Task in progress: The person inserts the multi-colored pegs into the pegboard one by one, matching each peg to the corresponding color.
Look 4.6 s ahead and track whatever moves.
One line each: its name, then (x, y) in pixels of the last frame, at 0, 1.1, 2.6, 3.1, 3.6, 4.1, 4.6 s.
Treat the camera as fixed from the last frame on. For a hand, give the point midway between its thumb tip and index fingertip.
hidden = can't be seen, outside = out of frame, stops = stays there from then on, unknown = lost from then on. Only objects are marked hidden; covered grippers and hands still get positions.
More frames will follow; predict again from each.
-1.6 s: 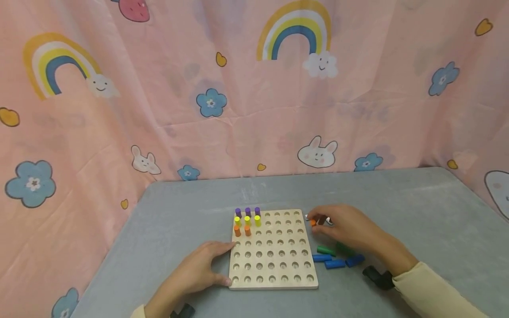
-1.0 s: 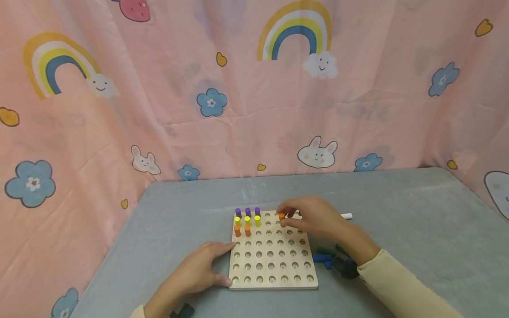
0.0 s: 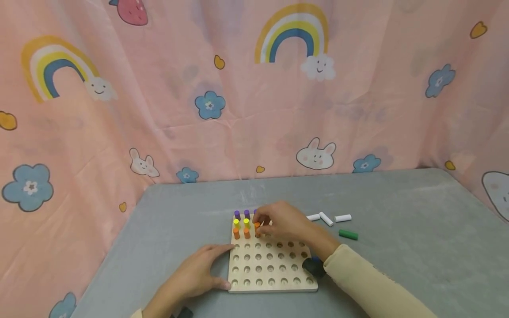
right hand: (263, 229) (263, 232) (318, 236) (339, 249) (351, 257) (353, 263) (353, 265)

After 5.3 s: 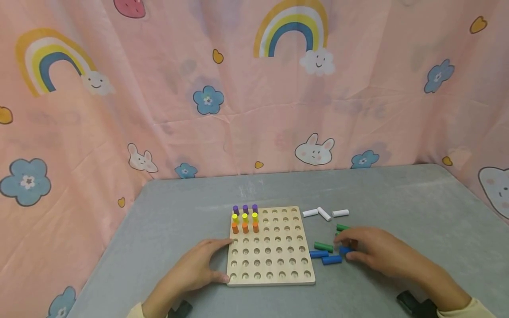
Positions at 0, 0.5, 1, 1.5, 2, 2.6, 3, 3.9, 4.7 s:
blue peg: (347, 252) (344, 240) (314, 229) (277, 228) (248, 231) (233, 234) (233, 237) stops
right hand: (344, 251) (345, 244) (316, 231) (281, 229) (253, 232) (239, 235) (239, 237) (297, 240) (330, 262)

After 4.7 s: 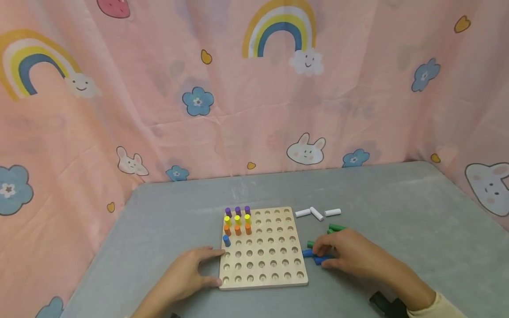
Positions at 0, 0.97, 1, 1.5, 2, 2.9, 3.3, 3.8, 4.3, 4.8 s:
blue peg: (323, 259) (318, 252) (318, 252) (318, 252) (316, 250) (260, 235) (244, 235) (237, 237) stops
right hand: (323, 262) (321, 254) (321, 254) (321, 254) (317, 253) (264, 235) (249, 236) (242, 238) (243, 239) (269, 234)

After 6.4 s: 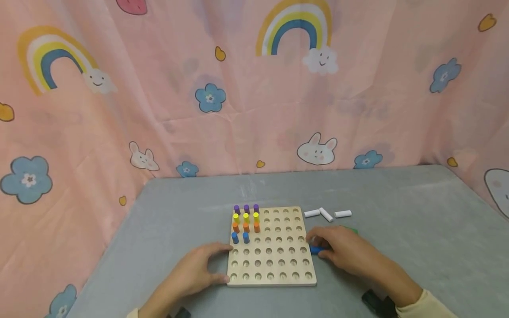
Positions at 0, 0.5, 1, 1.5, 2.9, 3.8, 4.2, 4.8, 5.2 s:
blue peg: (317, 250) (314, 243) (314, 244) (296, 231) (257, 233) (257, 236) stops
right hand: (317, 248) (317, 244) (318, 245) (300, 232) (262, 234) (263, 237) (285, 235) (330, 233) (346, 226)

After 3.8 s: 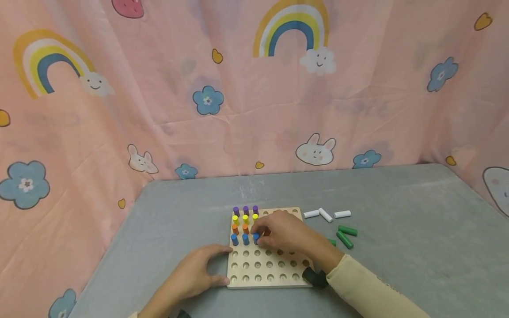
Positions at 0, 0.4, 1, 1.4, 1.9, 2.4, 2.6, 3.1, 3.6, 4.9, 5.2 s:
green peg: (348, 231) (348, 231) (348, 231) (348, 231) (346, 231) (345, 228) (344, 226) (345, 224) (340, 221) (265, 236) (250, 241)
right hand: (263, 239) (284, 236) (330, 233) (345, 226) (346, 231) (345, 227) (347, 226) (348, 226) (341, 222) (270, 238) (255, 243)

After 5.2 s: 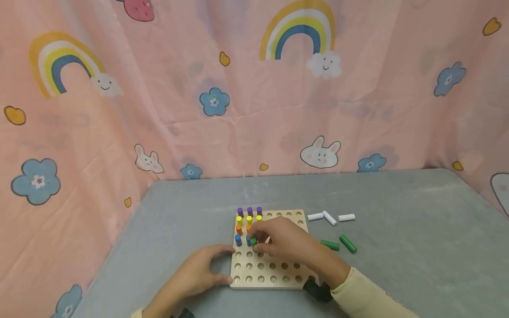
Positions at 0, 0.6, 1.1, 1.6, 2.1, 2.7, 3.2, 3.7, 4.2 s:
green peg: (254, 242) (236, 248) stops
right hand: (259, 244) (243, 251) (243, 250) (255, 249) (315, 236) (344, 235) (346, 239) stops

